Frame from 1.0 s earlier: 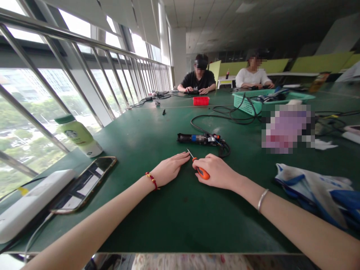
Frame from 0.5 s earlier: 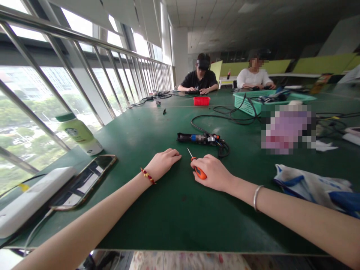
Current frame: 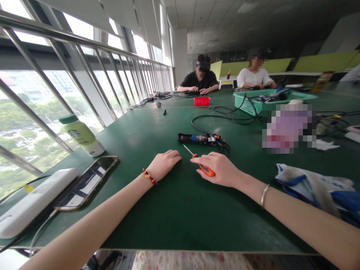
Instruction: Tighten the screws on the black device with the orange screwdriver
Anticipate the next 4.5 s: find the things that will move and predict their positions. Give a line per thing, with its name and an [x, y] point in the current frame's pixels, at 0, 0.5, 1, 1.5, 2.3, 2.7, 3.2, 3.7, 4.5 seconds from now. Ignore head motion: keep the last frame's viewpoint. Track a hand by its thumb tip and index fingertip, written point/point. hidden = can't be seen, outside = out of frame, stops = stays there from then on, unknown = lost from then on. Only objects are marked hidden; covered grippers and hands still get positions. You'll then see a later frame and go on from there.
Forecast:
orange screwdriver: [200, 164] [230, 140] [229, 143] [219, 153] [217, 154] [216, 155] [215, 156] stops
black corded device: [199, 139] [199, 139] [196, 140] [189, 142] stops
left hand: [176, 160]/[180, 160] [177, 159]/[183, 160] [180, 158]/[182, 160] [185, 149]/[187, 150] [192, 139]/[194, 140] [192, 140]/[194, 141] [191, 141]/[193, 142] [196, 142]/[199, 142] [199, 146]/[200, 145]
right hand: [199, 171]/[192, 163] [226, 140]/[224, 143] [223, 142]/[222, 148] [212, 154]/[212, 157] [211, 155]/[210, 156] [211, 156]/[210, 156] [210, 157]/[210, 157] stops

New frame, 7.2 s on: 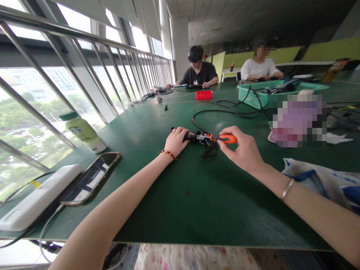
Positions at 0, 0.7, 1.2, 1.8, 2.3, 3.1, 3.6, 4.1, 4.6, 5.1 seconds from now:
orange screwdriver: [219, 138] [219, 136] [206, 115] [213, 116] [217, 116] [217, 121] [215, 116] [211, 115] [212, 115] [213, 113]
left hand: [188, 141]/[189, 133] [188, 141]/[189, 133] [188, 140]/[189, 132] [190, 139]/[190, 132] [196, 141]/[198, 127] [189, 126]/[195, 112] [194, 120]/[200, 107] [192, 120]/[196, 105] [192, 119]/[188, 115] [185, 121]/[181, 128]
right hand: [221, 142]/[222, 138] [222, 134]/[220, 135] [206, 109]/[207, 104] [213, 111]/[215, 109] [219, 117]/[217, 111] [212, 121]/[224, 122] [213, 120]/[218, 116] [215, 115]/[208, 110] [217, 113]/[210, 113] [212, 112]/[211, 107]

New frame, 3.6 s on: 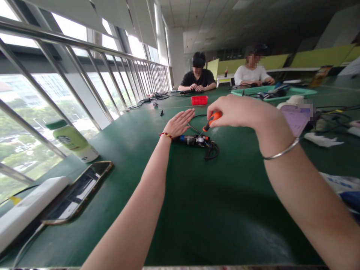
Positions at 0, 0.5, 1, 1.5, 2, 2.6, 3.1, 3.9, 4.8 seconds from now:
left hand: [189, 127]/[194, 113] [187, 127]/[191, 112] [187, 125]/[183, 121] [180, 127]/[176, 134] [177, 128]/[176, 134] stops
right hand: [207, 127]/[212, 123] [209, 122]/[202, 117] [210, 121]/[204, 121] [205, 119]/[205, 114] [214, 119]/[211, 111] [210, 121]/[214, 123] [208, 127]/[212, 124] [210, 123]/[217, 127] [209, 125]/[215, 127]

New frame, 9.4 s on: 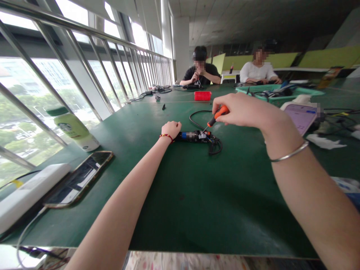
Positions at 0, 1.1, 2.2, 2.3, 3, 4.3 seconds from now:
left hand: [179, 123]/[178, 130] [180, 123]/[178, 129] [179, 123]/[178, 130] [180, 123]/[178, 130] [183, 120]/[179, 125] [198, 129]/[193, 133]
right hand: [215, 121]/[217, 120] [203, 110]/[212, 119] [210, 118]/[212, 125] [212, 121]/[210, 118] [212, 121]/[210, 116] [218, 116]/[212, 105]

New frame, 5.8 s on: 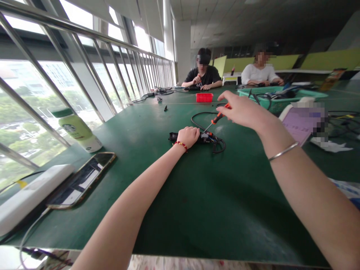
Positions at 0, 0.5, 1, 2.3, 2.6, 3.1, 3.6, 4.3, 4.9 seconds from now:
right hand: [217, 110]/[218, 104] [210, 116]/[210, 115] [209, 103]/[215, 117] [213, 113]/[215, 98] [213, 105]/[217, 109] [213, 111]/[214, 110] [213, 112]/[213, 105] stops

